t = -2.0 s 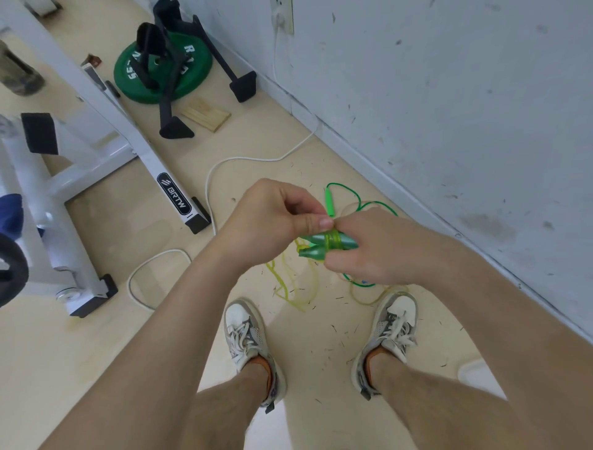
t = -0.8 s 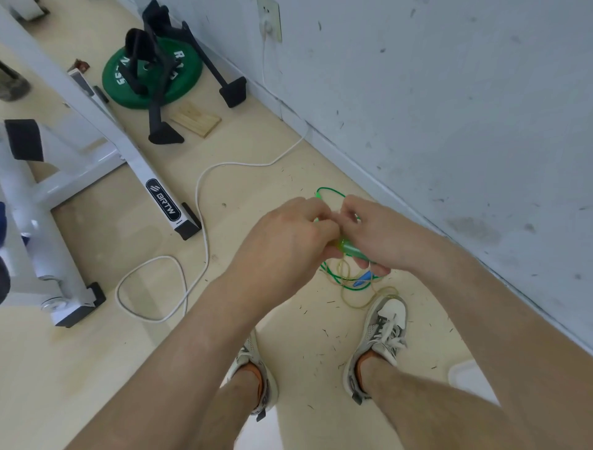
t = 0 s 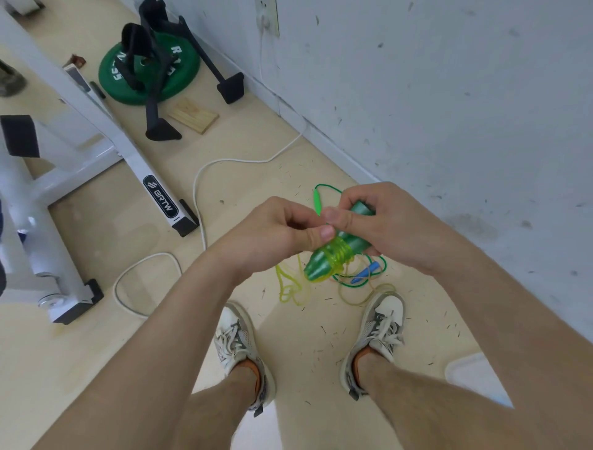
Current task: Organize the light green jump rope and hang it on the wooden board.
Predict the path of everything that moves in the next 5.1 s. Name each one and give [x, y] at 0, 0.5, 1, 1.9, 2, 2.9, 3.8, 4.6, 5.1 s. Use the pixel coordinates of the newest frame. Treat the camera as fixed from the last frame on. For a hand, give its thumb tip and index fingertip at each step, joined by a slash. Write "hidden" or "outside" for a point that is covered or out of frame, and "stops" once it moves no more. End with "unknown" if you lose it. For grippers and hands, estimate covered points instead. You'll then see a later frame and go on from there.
light green jump rope: [338, 250] [339, 200] [332, 207] [313, 260] [314, 251] [329, 216] [312, 255] [320, 218] [315, 216]
left hand: [337, 231]/[329, 246] [337, 216]/[340, 235] [324, 255]/[317, 259] [313, 224]/[301, 244] [308, 213]/[304, 242] [327, 261]/[321, 265] [320, 226]/[316, 227] [305, 187]/[305, 225] [299, 186]/[310, 210]
right hand: [318, 208]/[342, 229] [353, 159]/[352, 191] [355, 163]/[364, 198] [293, 205]/[321, 237] [301, 192]/[318, 231] [345, 175]/[356, 197] [322, 228]/[305, 225] [313, 200]/[290, 194] [314, 187]/[291, 197]

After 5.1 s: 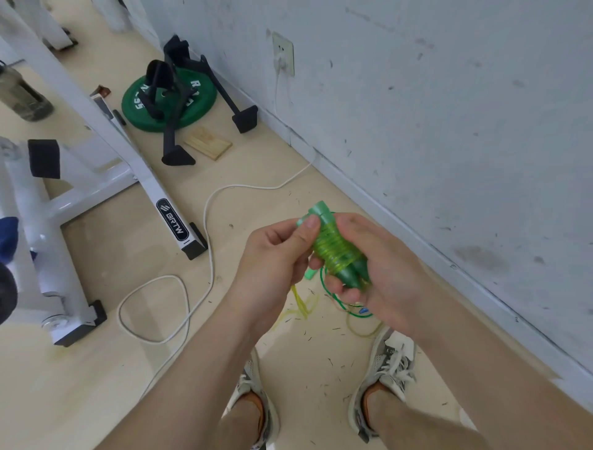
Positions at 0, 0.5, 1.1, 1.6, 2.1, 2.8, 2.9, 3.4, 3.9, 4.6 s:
light green jump rope: [335, 249] [356, 228] [353, 239] [337, 328] [339, 267] [357, 225] [357, 231] [361, 231] [348, 248] [362, 237]
left hand: [321, 220]/[332, 243] [343, 234]/[352, 254] [340, 251]/[334, 267] [317, 302]/[297, 306] [332, 242]/[336, 244] [329, 220]/[335, 245] [338, 223]/[351, 253] [345, 231]/[340, 239] [348, 217]/[353, 229] [351, 230]/[361, 245]
right hand: [334, 220]/[311, 229] [374, 187]/[347, 221] [350, 190]/[339, 244] [327, 291]/[343, 315] [349, 229]/[346, 260] [353, 185]/[362, 220] [349, 190]/[362, 224] [361, 186]/[349, 230] [354, 190]/[322, 229] [357, 199]/[331, 238]

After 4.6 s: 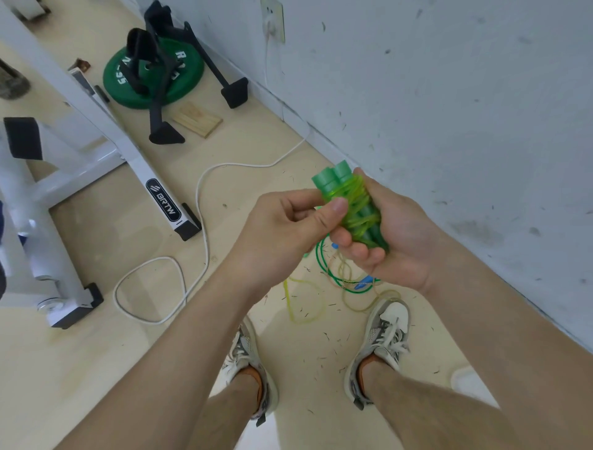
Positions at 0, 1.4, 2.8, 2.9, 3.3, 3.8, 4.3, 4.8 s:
light green jump rope: [355, 208] [371, 207] [360, 210] [361, 210] [337, 225] [369, 222] [357, 223] [373, 222]
left hand: [342, 200]/[353, 215] [366, 204]/[359, 220] [360, 207]/[335, 249] [358, 199]/[328, 250] [352, 224]/[325, 241] [357, 226]/[356, 250] [364, 230]/[356, 246] [353, 222]/[348, 226]
right hand: [350, 169]/[322, 209] [371, 145]/[355, 198] [361, 155]/[332, 195] [363, 151]/[333, 191] [309, 183]/[318, 206] [357, 194]/[329, 199] [343, 197]/[339, 192] [365, 201]/[355, 187]

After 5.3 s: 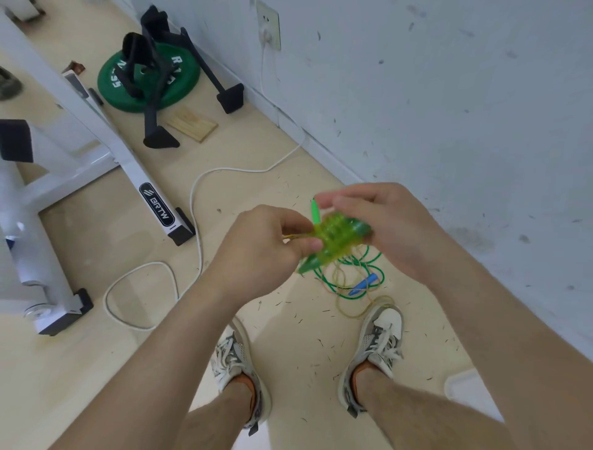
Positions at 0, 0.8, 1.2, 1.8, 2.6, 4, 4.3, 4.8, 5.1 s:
light green jump rope: [336, 237] [340, 227] [345, 238] [348, 245] [363, 252] [371, 248] [365, 228] [338, 218] [343, 226]
left hand: [320, 236]/[320, 233] [288, 259]/[298, 251] [309, 255]/[310, 259] [325, 243]/[321, 233] [338, 250]/[344, 245] [327, 241]/[322, 222] [330, 211]/[327, 188] [300, 214]/[305, 210] [310, 199]/[310, 194]
right hand: [327, 204]/[316, 205] [321, 238]/[339, 243] [330, 253]/[348, 254] [321, 256]/[338, 260] [336, 257]/[358, 266] [350, 240]/[346, 258] [365, 213]/[333, 246] [353, 164]/[311, 222] [330, 189]/[304, 215]

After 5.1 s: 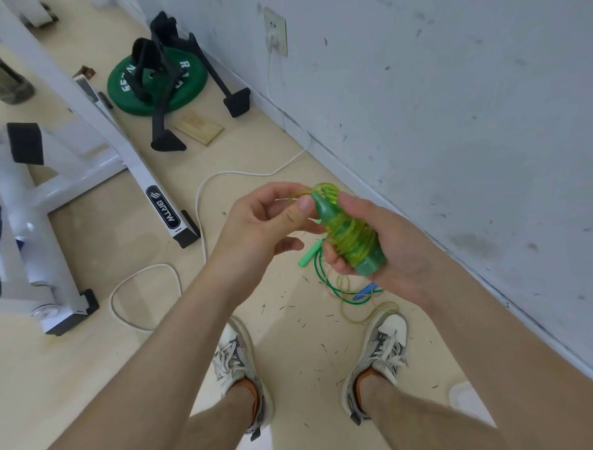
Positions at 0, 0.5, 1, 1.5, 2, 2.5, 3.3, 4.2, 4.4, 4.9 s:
light green jump rope: [348, 234] [348, 229] [349, 238] [333, 252] [501, 218] hidden hidden hidden hidden hidden
left hand: [316, 207]/[315, 201] [315, 193]/[323, 216] [306, 197]/[324, 201] [333, 200]/[335, 201] unknown
right hand: [336, 196]/[309, 221] [339, 185]/[324, 226] [322, 208]/[320, 232] [313, 283]/[313, 241] [421, 209]/[418, 226] unknown

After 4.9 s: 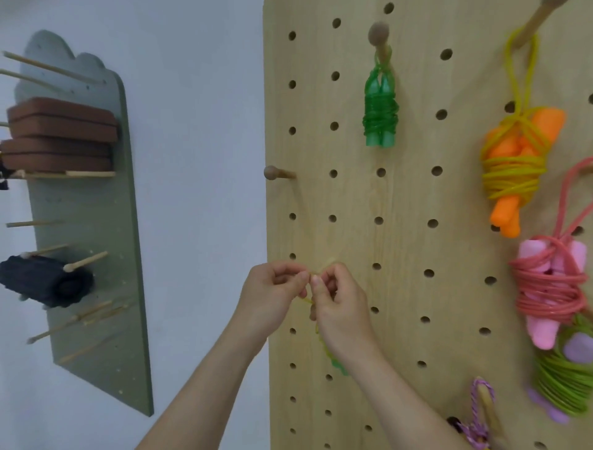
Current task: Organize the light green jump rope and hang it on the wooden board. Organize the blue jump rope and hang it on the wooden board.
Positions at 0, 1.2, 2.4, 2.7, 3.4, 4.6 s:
light green jump rope: [332, 354] [326, 278] [326, 319] hidden hidden hidden
left hand: [307, 273]/[314, 276] [321, 282]/[323, 276] outside/[317, 433] outside outside outside
right hand: [314, 276]/[318, 290] [338, 264]/[333, 274] [319, 417]/[303, 408] outside outside outside

